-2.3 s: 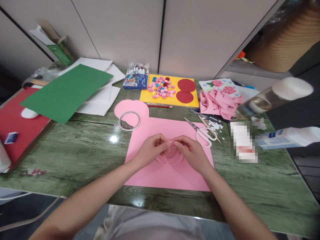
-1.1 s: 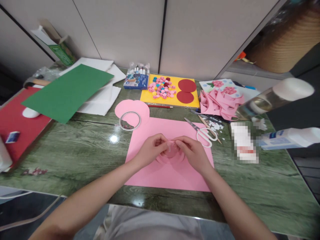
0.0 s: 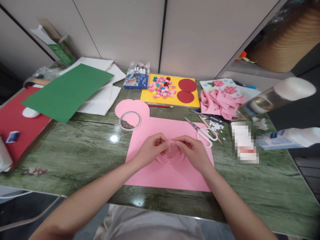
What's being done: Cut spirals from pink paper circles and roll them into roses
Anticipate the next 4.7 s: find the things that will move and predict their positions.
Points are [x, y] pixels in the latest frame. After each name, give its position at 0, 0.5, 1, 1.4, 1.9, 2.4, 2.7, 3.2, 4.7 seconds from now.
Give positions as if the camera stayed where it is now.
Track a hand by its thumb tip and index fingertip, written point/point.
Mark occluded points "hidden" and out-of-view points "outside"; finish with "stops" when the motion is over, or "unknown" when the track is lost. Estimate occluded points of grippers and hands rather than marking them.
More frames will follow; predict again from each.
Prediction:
left hand: [172, 142]/[169, 146] [172, 141]/[169, 146] [172, 143]/[169, 146] [172, 145]/[169, 148] [172, 145]/[171, 147] [173, 145]/[173, 146] [173, 146]/[172, 147] [174, 148]/[175, 149] [180, 160]/[183, 156]
right hand: [177, 142]/[172, 142] [176, 143]/[172, 140] [175, 144]/[173, 143] [173, 145]/[175, 146] [174, 147]/[173, 143] [178, 142]/[174, 141] [176, 145]/[176, 144] [173, 148]/[179, 149] [173, 153]/[183, 152]

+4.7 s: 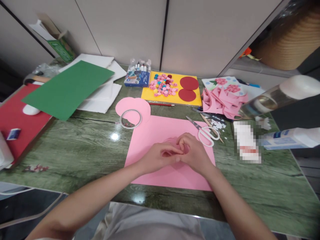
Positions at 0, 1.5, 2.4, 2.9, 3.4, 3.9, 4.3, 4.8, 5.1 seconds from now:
left hand: [181, 159]/[185, 155] [174, 145]/[175, 134] [178, 151]/[176, 138] [175, 149]/[173, 134] [178, 151]/[175, 136] [176, 150]/[173, 136] [175, 149]/[173, 135] [179, 153]/[176, 139] [178, 154]/[177, 140]
right hand: [174, 152]/[184, 151] [177, 145]/[171, 140] [173, 149]/[176, 150] [176, 149]/[167, 143] [175, 148]/[177, 149] [174, 148]/[174, 148] [176, 149]/[167, 143] [174, 149]/[177, 151] [174, 151]/[178, 153]

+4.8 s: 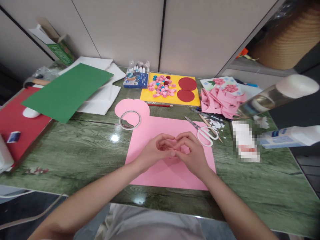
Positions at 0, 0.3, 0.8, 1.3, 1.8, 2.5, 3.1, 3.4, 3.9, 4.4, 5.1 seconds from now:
left hand: [177, 153]/[175, 140] [177, 154]/[175, 141] [173, 151]/[173, 138] [175, 150]/[174, 139] [177, 156]/[176, 142] [173, 150]/[172, 135] [177, 154]/[175, 140] [174, 151]/[172, 138] [173, 148]/[171, 136] [176, 153]/[174, 140] [171, 147]/[170, 135]
right hand: [173, 149]/[175, 151] [173, 151]/[177, 153] [172, 150]/[170, 148] [172, 149]/[171, 150] [174, 151]/[176, 154] [174, 149]/[165, 146] [171, 151]/[176, 153] [171, 151]/[173, 151] [174, 148]/[166, 143] [172, 150]/[176, 152] [175, 149]/[167, 144]

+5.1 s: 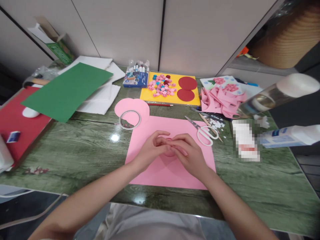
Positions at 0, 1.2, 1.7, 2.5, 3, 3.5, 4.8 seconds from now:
left hand: [171, 147]/[170, 135] [176, 151]/[174, 140] [174, 148]/[171, 137] [176, 151]/[173, 138] [174, 149]/[171, 136] [177, 153]/[174, 140] [177, 153]/[174, 140]
right hand: [175, 148]/[167, 143] [173, 151]/[174, 151] [174, 148]/[165, 144] [172, 149]/[173, 150] [175, 148]/[167, 144] [172, 150]/[177, 152] [173, 150]/[176, 151]

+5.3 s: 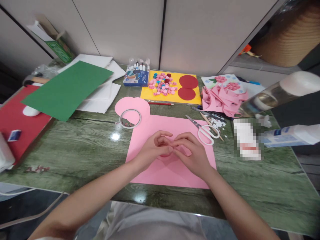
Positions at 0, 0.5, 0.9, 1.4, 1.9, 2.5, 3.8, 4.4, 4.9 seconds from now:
left hand: [173, 148]/[172, 136] [176, 149]/[172, 137] [178, 151]/[175, 139] [172, 149]/[173, 137] [175, 149]/[173, 138] [178, 153]/[175, 140] [178, 152]/[176, 141] [175, 150]/[173, 138] [177, 151]/[175, 140]
right hand: [174, 149]/[170, 146] [176, 146]/[173, 145] [174, 149]/[177, 150] [174, 149]/[171, 147] [175, 148]/[172, 147] [174, 150]/[177, 151] [173, 150]/[177, 152] [174, 150]/[165, 147] [174, 150]/[176, 152]

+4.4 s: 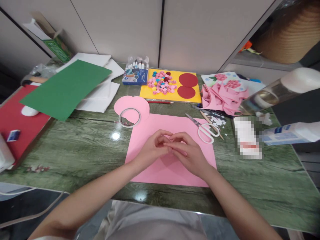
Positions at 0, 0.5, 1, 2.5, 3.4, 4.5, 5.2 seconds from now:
right hand: [173, 149]/[165, 145] [173, 148]/[175, 150] [175, 147]/[170, 144] [175, 148]/[165, 143] [174, 149]/[175, 150] [174, 148]/[175, 150] [174, 147]/[172, 147]

